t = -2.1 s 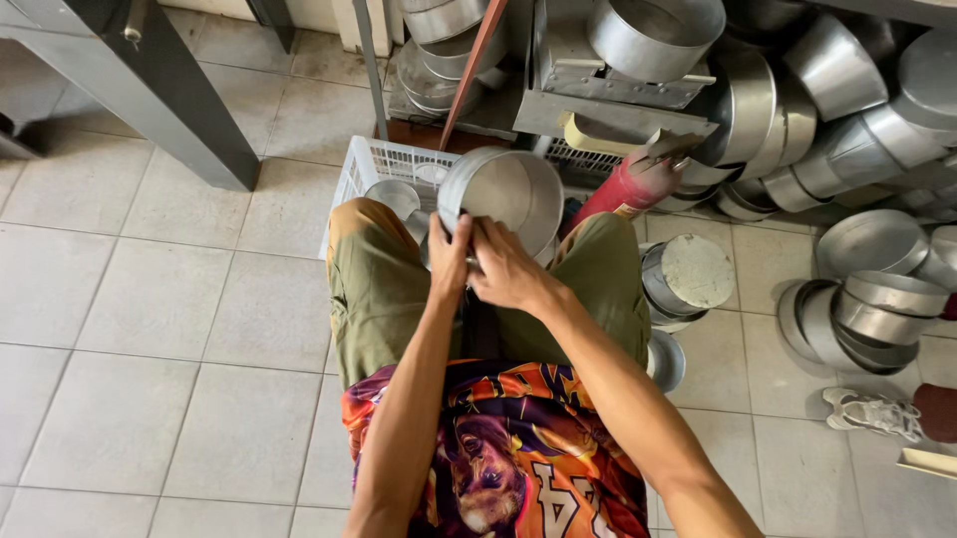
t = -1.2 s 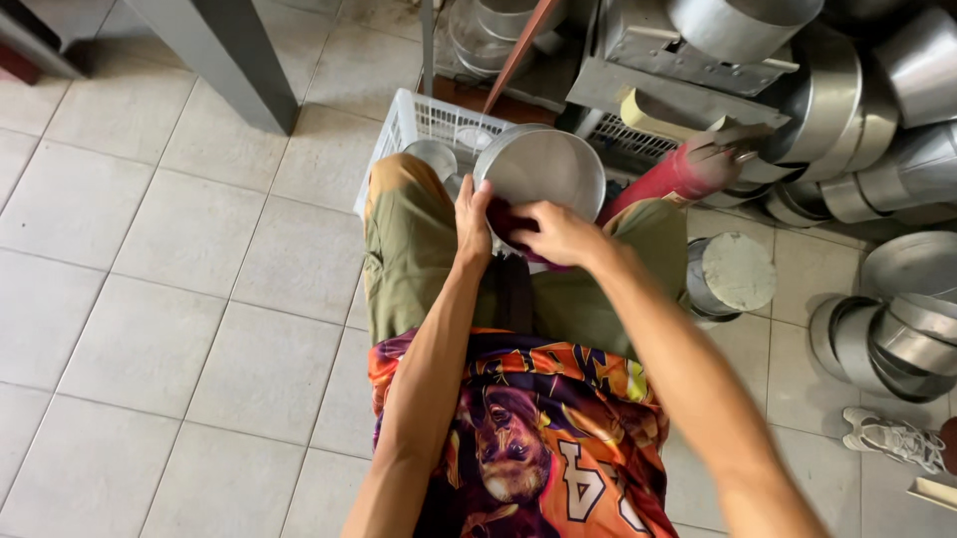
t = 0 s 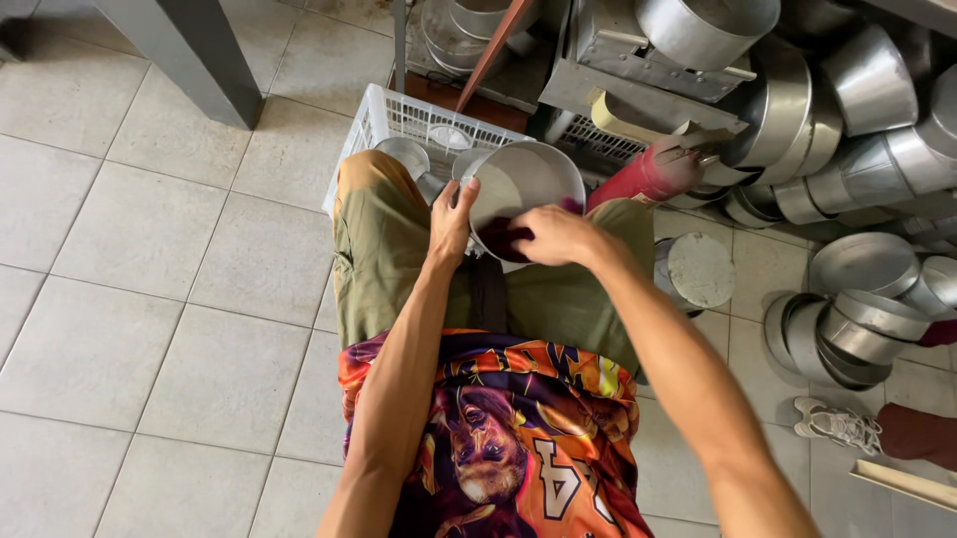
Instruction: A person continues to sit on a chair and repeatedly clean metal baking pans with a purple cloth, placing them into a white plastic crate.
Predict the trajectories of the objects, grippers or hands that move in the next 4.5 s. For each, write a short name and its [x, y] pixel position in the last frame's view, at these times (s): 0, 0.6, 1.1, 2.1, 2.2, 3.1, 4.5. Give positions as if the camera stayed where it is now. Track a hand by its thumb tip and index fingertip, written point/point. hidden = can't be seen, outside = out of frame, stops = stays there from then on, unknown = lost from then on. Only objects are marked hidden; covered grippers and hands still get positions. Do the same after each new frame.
purple cloth: [516, 235] [487, 207] [514, 204] [519, 182] [528, 183] [533, 181] [567, 209]
left hand: [483, 177]/[477, 197] [472, 182]/[472, 182] [473, 179]/[476, 185] [491, 182]/[490, 177] [491, 182]/[487, 178] [496, 196]/[478, 184] [493, 183]/[492, 172]
right hand: [518, 255]/[514, 248] [465, 222]/[458, 208] [512, 210]/[529, 169] [507, 217]/[487, 198] [513, 206]/[501, 173] [527, 198]/[537, 172] [543, 225]/[545, 228]

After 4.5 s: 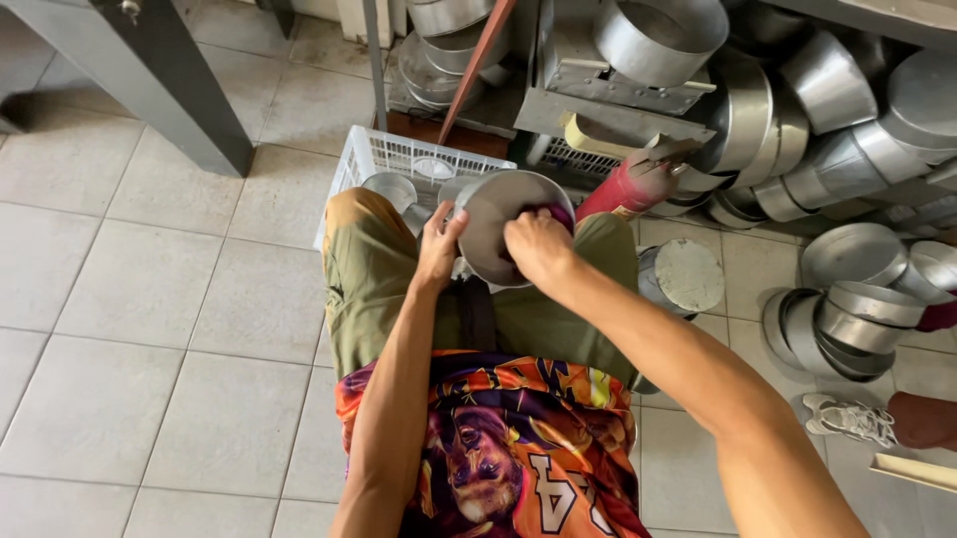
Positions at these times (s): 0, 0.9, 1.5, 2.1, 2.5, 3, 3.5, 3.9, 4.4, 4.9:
deep round aluminum baking pan: [513, 226] [482, 209] [498, 217] [514, 229] [502, 216] [478, 232] [474, 247] [488, 242] [450, 199] [458, 214]
purple cloth: [544, 227] [478, 259] [490, 212] [485, 216] [515, 203] [551, 187] [470, 213] [486, 194] [481, 197] [545, 154]
left hand: [468, 209]/[467, 199] [444, 210]/[429, 194] [455, 210]/[449, 208] [464, 214]/[466, 211] [405, 198]/[429, 185] [421, 191]/[449, 203] [443, 220]/[450, 233] [447, 217]/[459, 254] [397, 227]/[417, 225] [408, 193]/[427, 197]
right hand: [523, 244]/[525, 247] [470, 254]/[481, 251] [504, 238]/[500, 209] [457, 214]/[464, 207] [518, 232]/[522, 207] [523, 183]/[562, 171] [441, 256]/[447, 255] [467, 215]/[470, 216] [492, 239]/[489, 199] [562, 140]/[564, 124]

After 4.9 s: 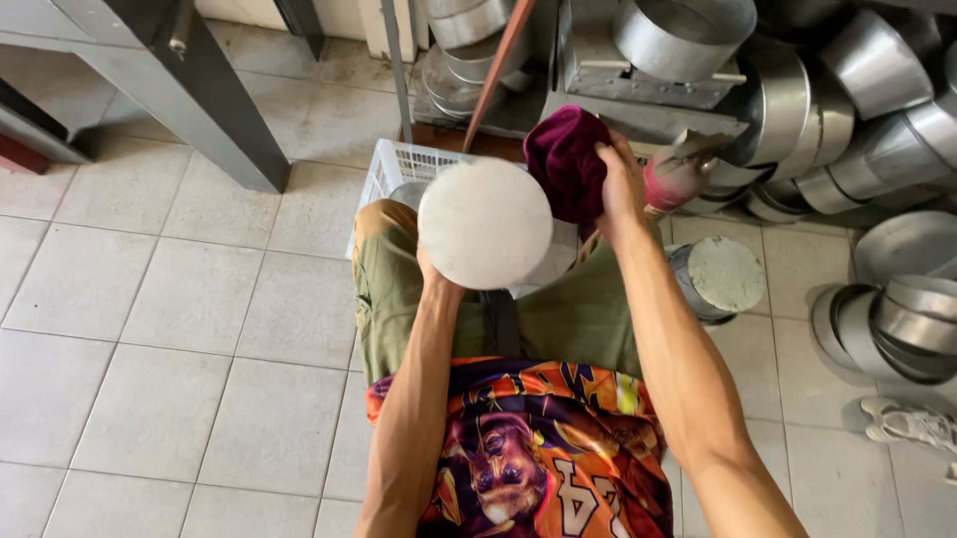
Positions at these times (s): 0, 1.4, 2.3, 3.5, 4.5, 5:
deep round aluminum baking pan: [484, 224] [685, 454] [667, 421] hidden [674, 444] [674, 444]
purple cloth: [568, 161] [688, 486] [676, 406] [521, 232] [540, 202] [545, 135]
shallow round aluminum baking pan: hidden [500, 269] [500, 269] [482, 252] [516, 216] [494, 211]
left hand: [435, 206]/[453, 208] [722, 381]/[715, 386] [747, 315]/[747, 314] [497, 285]/[490, 271] [461, 230]/[482, 219] [442, 231]/[466, 230]
right hand: [585, 147]/[587, 130] [654, 458]/[661, 450] [667, 401]/[673, 408] [522, 230]/[536, 227] [560, 198]/[536, 155] [559, 157]/[567, 87]

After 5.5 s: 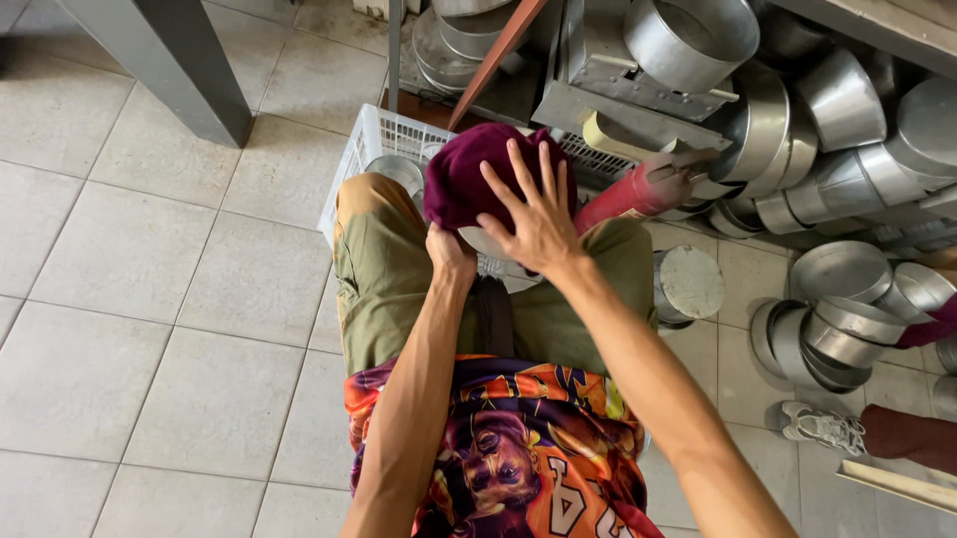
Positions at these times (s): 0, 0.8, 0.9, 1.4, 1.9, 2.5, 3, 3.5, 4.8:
purple cloth: [486, 176] [528, 220] [533, 219] [551, 131] [501, 173] [529, 191] [531, 203] [529, 188] [532, 194]
shallow round aluminum baking pan: [490, 202] [522, 227] [526, 226] [507, 222] [490, 197] [494, 190] [529, 215] stops
left hand: [442, 203]/[458, 198] [474, 195]/[491, 198] [475, 196]/[490, 199] [461, 206]/[470, 212] [437, 198]/[451, 193] [426, 202]/[457, 194] [469, 202]/[487, 210] [440, 200]/[490, 204] [428, 209]/[494, 195]
right hand: [479, 225]/[482, 174] [525, 177]/[512, 148] [552, 176]/[534, 150] [587, 90]/[589, 88] [488, 243]/[483, 226] [491, 207]/[512, 145] [462, 239]/[455, 199] [461, 250]/[469, 230] [489, 239]/[480, 198]

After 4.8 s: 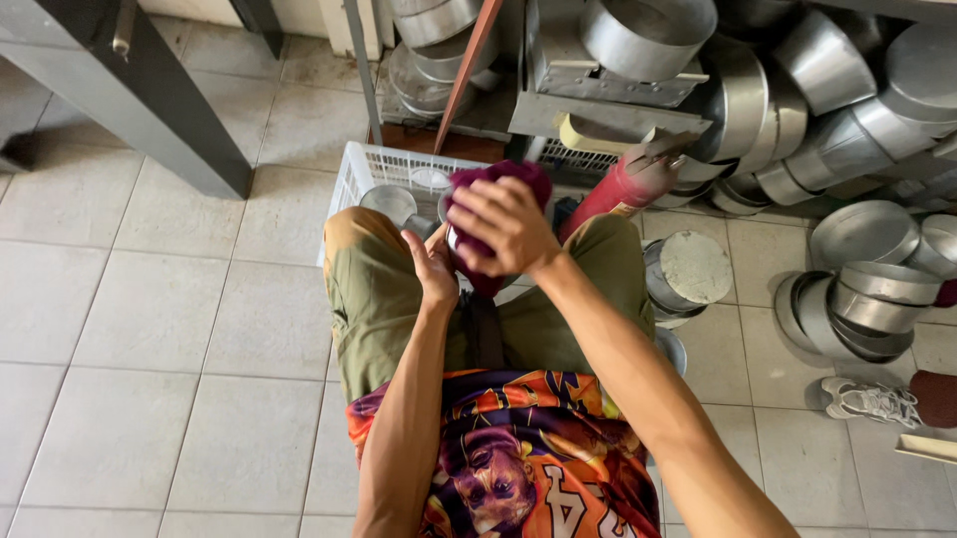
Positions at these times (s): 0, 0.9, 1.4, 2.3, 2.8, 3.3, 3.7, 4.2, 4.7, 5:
purple cloth: [496, 209] [495, 199] [506, 206] [503, 207] [530, 196] [541, 211] [493, 230] [512, 194] [478, 209] [546, 199]
left hand: [403, 237]/[468, 214] [419, 223]/[455, 234] [450, 229]/[469, 244] [455, 227]/[455, 257] [455, 223]/[466, 234] [422, 225]/[442, 251] [474, 231]/[468, 235] [450, 217]/[452, 243] [443, 226]/[454, 246] [423, 222]/[466, 218]
right hand: [461, 258]/[447, 220] [433, 271]/[443, 247] [510, 177]/[499, 156] [466, 240]/[459, 203] [458, 244]/[446, 204] [532, 174]/[531, 162] [469, 213]/[492, 201] [509, 191]/[531, 141] [479, 185]/[495, 148] [530, 160]/[520, 171]

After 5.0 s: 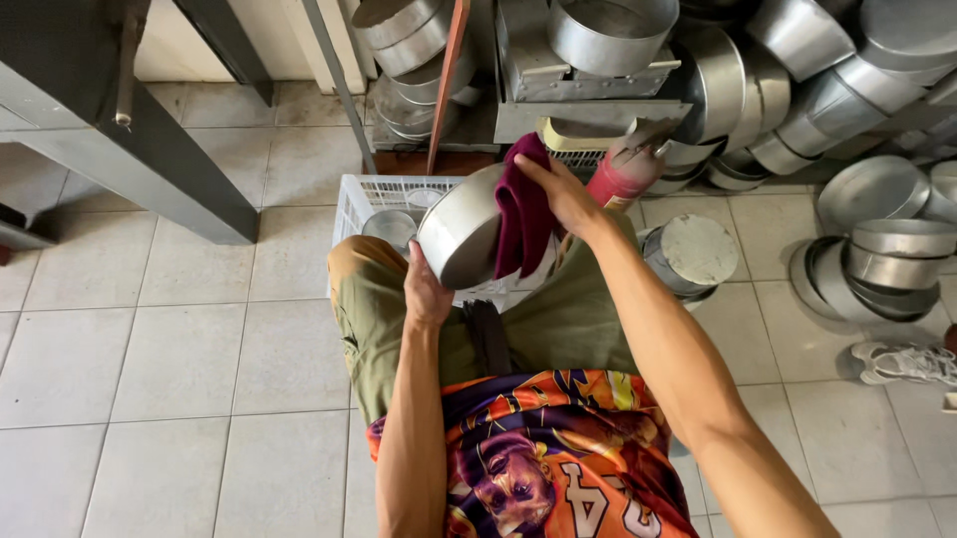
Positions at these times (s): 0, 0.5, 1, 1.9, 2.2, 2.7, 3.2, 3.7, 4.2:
purple cloth: [525, 206] [479, 223] [492, 214] [464, 221] [501, 195] [499, 225] [469, 199] [475, 200] [535, 219]
shallow round aluminum baking pan: [476, 227] [474, 245] [468, 238] [477, 239] [468, 229] [481, 243] [479, 232] [483, 237] [497, 219]
left hand: [412, 245]/[453, 235] [447, 246]/[444, 270] [441, 246]/[441, 270] [432, 245]/[441, 269] [416, 244]/[444, 242] [476, 268]/[470, 252] [471, 267]/[464, 272] [478, 265]/[471, 275] [482, 270]/[476, 276]
right hand: [503, 172]/[497, 184] [450, 220]/[486, 164] [476, 202]/[491, 192] [456, 246]/[450, 202] [490, 180]/[493, 184] [477, 228]/[515, 228] [459, 236]/[466, 179] [463, 241]/[465, 196] [521, 170]/[515, 188]

